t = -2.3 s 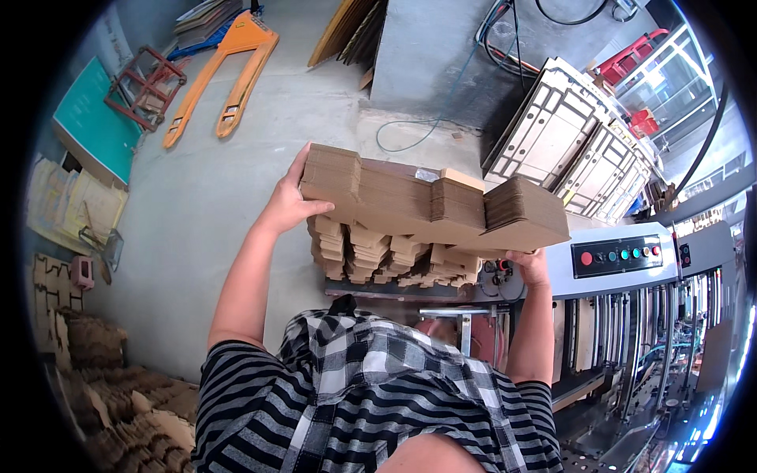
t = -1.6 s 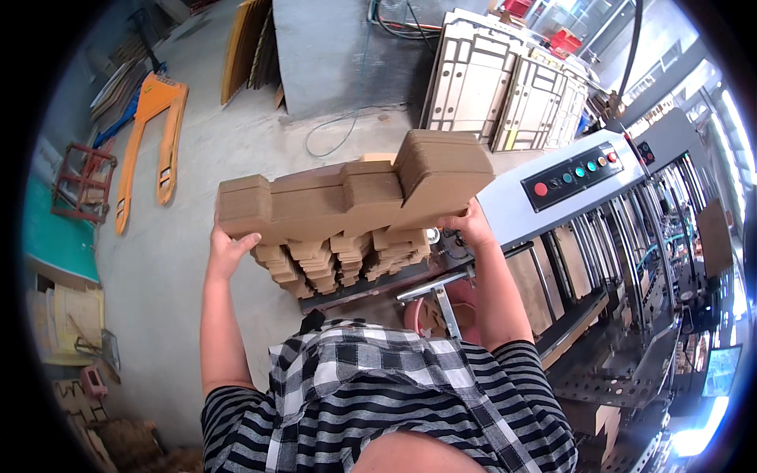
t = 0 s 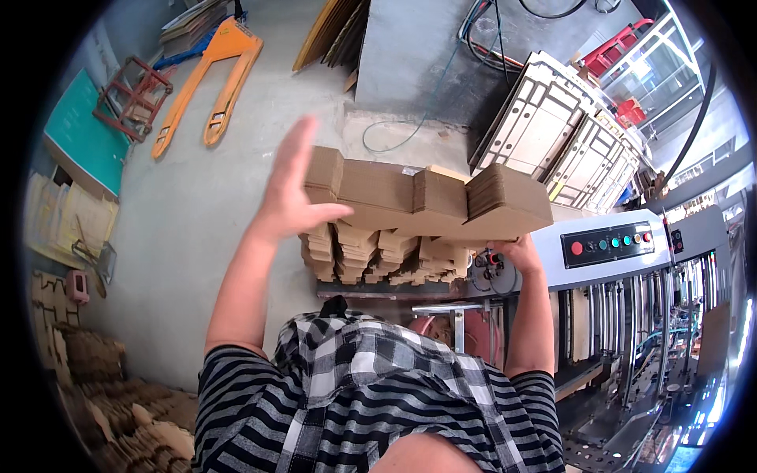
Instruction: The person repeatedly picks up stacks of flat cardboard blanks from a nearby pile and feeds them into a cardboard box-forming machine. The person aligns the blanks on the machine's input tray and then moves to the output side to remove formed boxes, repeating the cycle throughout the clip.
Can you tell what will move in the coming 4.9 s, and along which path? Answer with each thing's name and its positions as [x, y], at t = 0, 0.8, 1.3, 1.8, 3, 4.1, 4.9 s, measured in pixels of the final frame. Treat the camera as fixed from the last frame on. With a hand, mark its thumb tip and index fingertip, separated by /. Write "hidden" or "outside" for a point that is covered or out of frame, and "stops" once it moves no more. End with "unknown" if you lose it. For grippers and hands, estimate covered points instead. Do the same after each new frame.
left hand: [345, 205]/[311, 122] [415, 221]/[406, 179] [419, 224]/[409, 174] [418, 225]/[410, 177] [413, 225]/[407, 172] [417, 224]/[406, 167] [415, 223]/[406, 179]
right hand: [490, 244]/[494, 224] [575, 197]/[576, 175] [470, 186]/[471, 189] [471, 185]/[470, 188] [531, 265]/[545, 230] [491, 248]/[490, 235] [489, 246]/[489, 229]

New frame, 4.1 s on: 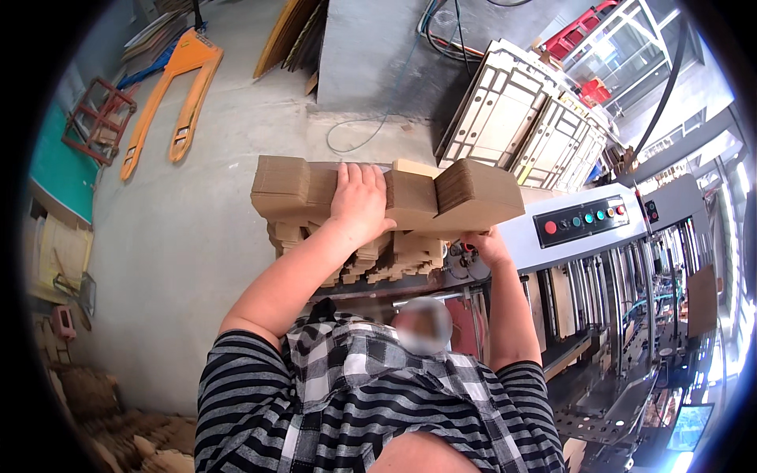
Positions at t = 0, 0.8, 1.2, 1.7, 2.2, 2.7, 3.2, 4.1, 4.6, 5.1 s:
stack of flat brown cardboard blanks: [390, 199] [389, 195] [383, 194] [383, 192] [393, 191] [398, 190] [390, 185] [391, 196] [575, 227] outside
left hand: [389, 220]/[373, 164] [386, 219]/[373, 176] [379, 216]/[371, 175] [377, 217]/[371, 171] [368, 203]/[366, 180] [361, 204]/[362, 174] [351, 196]/[359, 168] [359, 211]/[371, 177] [482, 391]/[516, 395] [519, 401]/[557, 397]
right hand: [464, 236]/[463, 223] [463, 234]/[461, 217] [458, 237]/[458, 218] [508, 219]/[535, 199] [370, 204]/[380, 155] [360, 203]/[375, 170] [359, 196]/[369, 168] [375, 211]/[384, 180] [553, 277]/[598, 263] outside

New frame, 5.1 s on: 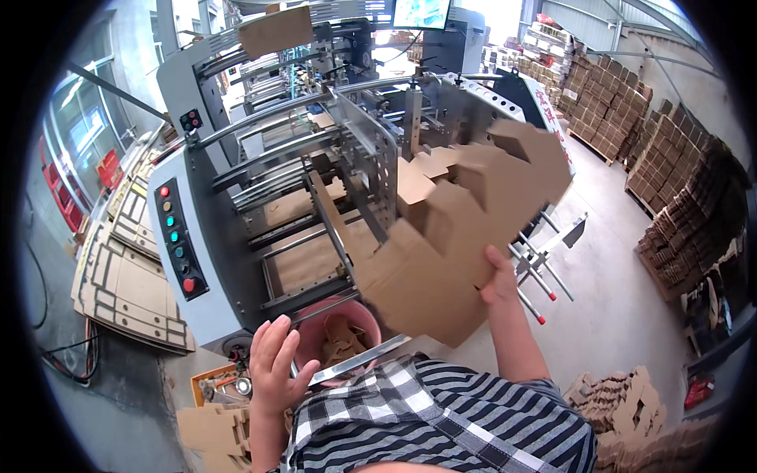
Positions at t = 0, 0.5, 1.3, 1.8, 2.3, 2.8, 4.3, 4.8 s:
stack of flat brown cardboard blanks: [461, 231] [474, 173] [442, 182] [439, 173] [431, 166] stops
left hand: [318, 362]/[297, 330] [356, 322]/[353, 284] [359, 327]/[356, 284] [359, 330]/[357, 287] [361, 329]/[360, 287] [360, 330]/[357, 293] [361, 330]/[361, 301] [361, 335]/[360, 307]
right hand: [488, 246]/[480, 231] [493, 167]/[491, 166] [459, 176]/[457, 179] [460, 169]/[458, 177] [443, 164]/[444, 169] [438, 170]/[441, 184] [483, 173]/[485, 176] [483, 169]/[486, 172]

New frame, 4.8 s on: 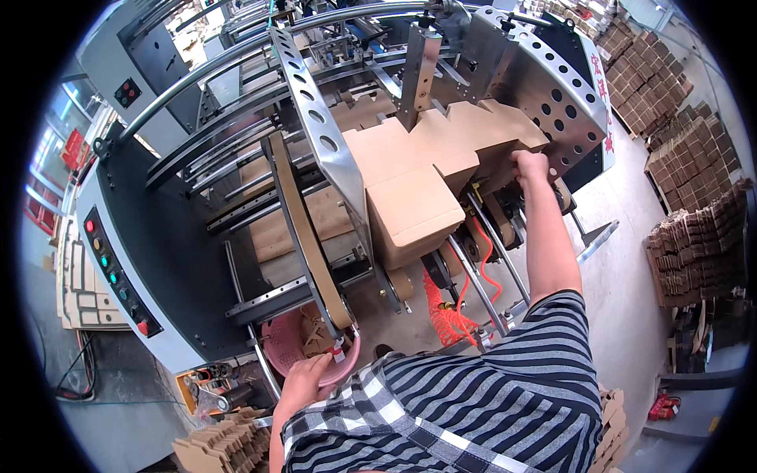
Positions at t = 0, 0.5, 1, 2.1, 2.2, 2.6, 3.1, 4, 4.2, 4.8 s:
right hand: [512, 154]/[515, 158] [503, 154]/[510, 155] [499, 149]/[510, 138] [444, 237]/[452, 221] [443, 234]/[453, 221] [440, 233]/[447, 213] [439, 229]/[441, 214] [455, 188]/[457, 187] [483, 167]/[484, 166] [517, 177]/[516, 173]

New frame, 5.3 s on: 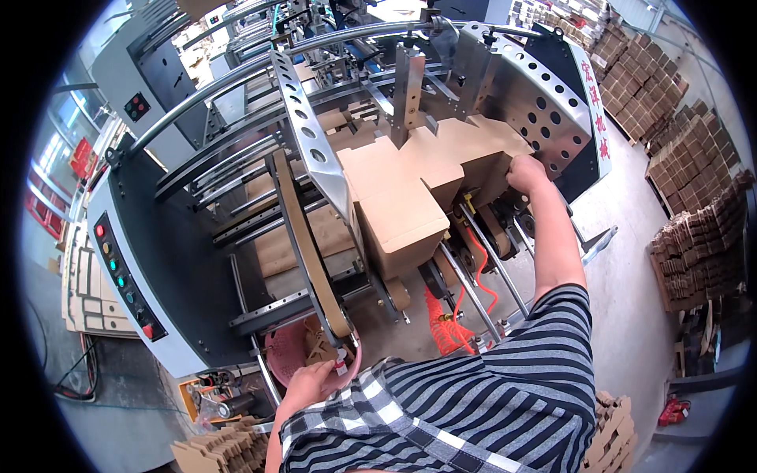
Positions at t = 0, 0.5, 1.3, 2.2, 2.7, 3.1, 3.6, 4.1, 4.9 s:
left hand: [331, 388]/[334, 363] [334, 389]/[338, 366] [335, 394]/[335, 374] [305, 433]/[291, 419] [306, 434]/[288, 418] [300, 429]/[281, 413] [298, 428]/[282, 414] [301, 425]/[280, 405] [300, 424]/[280, 406]
right hand: [514, 175]/[514, 174] [518, 175]/[519, 172] [280, 182]/[292, 128] [385, 91]/[375, 77] [341, 107]/[356, 100] [359, 122]/[369, 117] stops

